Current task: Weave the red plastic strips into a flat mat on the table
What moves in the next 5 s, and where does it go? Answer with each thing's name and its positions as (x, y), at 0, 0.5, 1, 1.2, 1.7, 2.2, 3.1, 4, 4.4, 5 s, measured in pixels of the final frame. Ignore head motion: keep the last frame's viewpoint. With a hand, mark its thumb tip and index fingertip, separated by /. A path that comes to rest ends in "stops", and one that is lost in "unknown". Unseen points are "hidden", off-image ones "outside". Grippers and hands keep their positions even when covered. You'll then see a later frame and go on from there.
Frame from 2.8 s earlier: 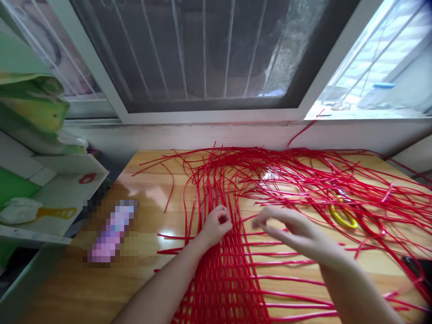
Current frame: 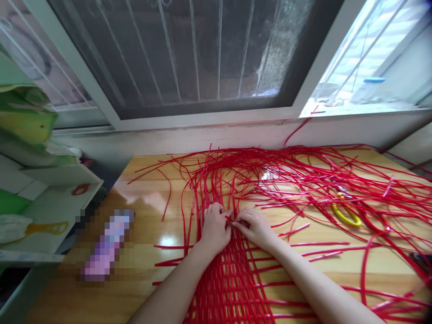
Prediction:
left hand: (229, 224)/(233, 212) (230, 223)/(231, 213) (227, 217)/(232, 213) (221, 219)/(224, 209) (222, 207)/(223, 212) (226, 217)/(223, 216) (219, 226)/(220, 220) (217, 218)/(219, 215) (222, 216)/(220, 214) (223, 218)/(226, 217)
right hand: (233, 222)/(238, 226) (235, 215)/(239, 222) (237, 224)/(236, 225) (240, 226)/(234, 214) (232, 223)/(233, 226) (232, 220)/(231, 221) (232, 233)/(226, 224) (230, 224)/(231, 228) stops

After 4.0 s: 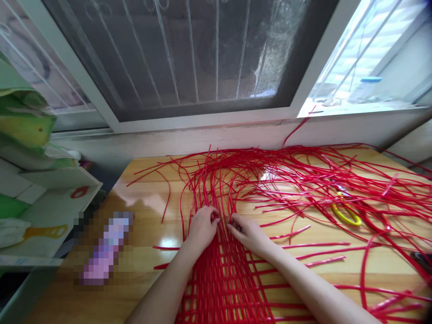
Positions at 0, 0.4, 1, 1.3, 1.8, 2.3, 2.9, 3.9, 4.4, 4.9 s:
left hand: (217, 219)/(218, 216) (222, 217)/(220, 215) (223, 220)/(225, 219) (212, 227)/(213, 222) (212, 234)/(212, 227) (217, 224)/(218, 221) (219, 235)/(219, 221) (216, 231)/(221, 229) (211, 219)/(213, 211) (210, 206)/(211, 210)
right hand: (229, 226)/(231, 230) (228, 226)/(227, 229) (229, 228)/(229, 228) (231, 232)/(226, 225) (223, 235)/(222, 233) (225, 226)/(225, 230) (226, 226)/(226, 230) (225, 224)/(221, 225) (227, 231)/(224, 229) (220, 223)/(221, 228)

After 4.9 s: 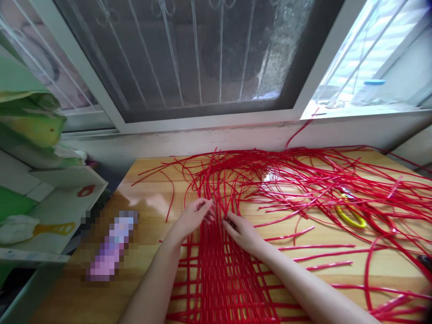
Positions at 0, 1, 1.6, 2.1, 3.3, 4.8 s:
left hand: (214, 206)/(216, 210) (218, 224)/(224, 219) (206, 228)/(204, 230) (214, 242)/(220, 231) (213, 216)/(209, 209) (208, 227)/(206, 228)

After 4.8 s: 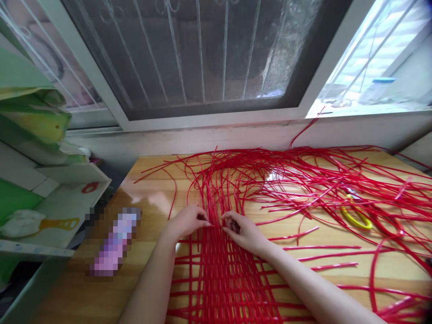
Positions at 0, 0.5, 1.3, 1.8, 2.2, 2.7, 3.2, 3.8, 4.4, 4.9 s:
left hand: (210, 225)/(208, 226) (203, 231)/(203, 233) (211, 216)/(210, 215) (211, 212)/(211, 214) (216, 222)/(213, 219) (211, 214)/(211, 210) (203, 199)/(202, 198) (212, 219)/(212, 219) (210, 217)/(215, 218) (211, 214)/(213, 209)
right hand: (226, 229)/(222, 222) (218, 233)/(212, 229) (217, 221)/(216, 227) (218, 221)/(217, 226) (218, 222)/(217, 224) (219, 227)/(216, 225) (215, 222)/(214, 224) (217, 222)/(218, 225) (217, 220)/(214, 221) (217, 217)/(214, 219)

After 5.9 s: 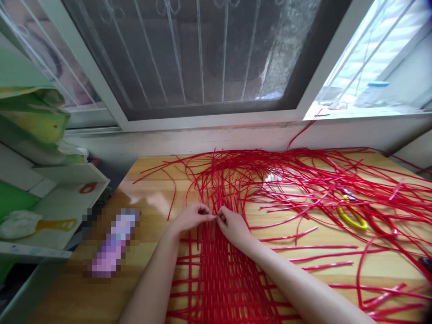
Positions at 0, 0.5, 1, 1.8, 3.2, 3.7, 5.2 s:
left hand: (215, 218)/(212, 219) (213, 220)/(218, 203) (205, 219)/(200, 215) (204, 208)/(202, 212) (203, 207)/(203, 204) (198, 203)/(194, 196) (192, 201)/(205, 188)
right hand: (219, 217)/(219, 220) (217, 227)/(215, 226) (214, 229)/(207, 219) (207, 229)/(206, 224) (213, 218)/(215, 223) (211, 220)/(211, 223) (210, 220)/(210, 222)

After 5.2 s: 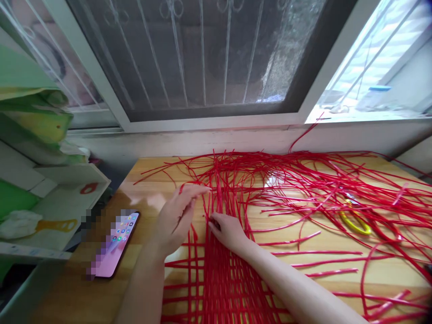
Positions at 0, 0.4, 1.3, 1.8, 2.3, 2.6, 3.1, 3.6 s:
left hand: (193, 204)/(207, 191) (188, 194)/(191, 181) (204, 222)/(205, 224) (200, 213)/(201, 207) (203, 213)/(201, 209) (206, 213)/(201, 208) (203, 214)/(198, 210) (210, 222)/(212, 216)

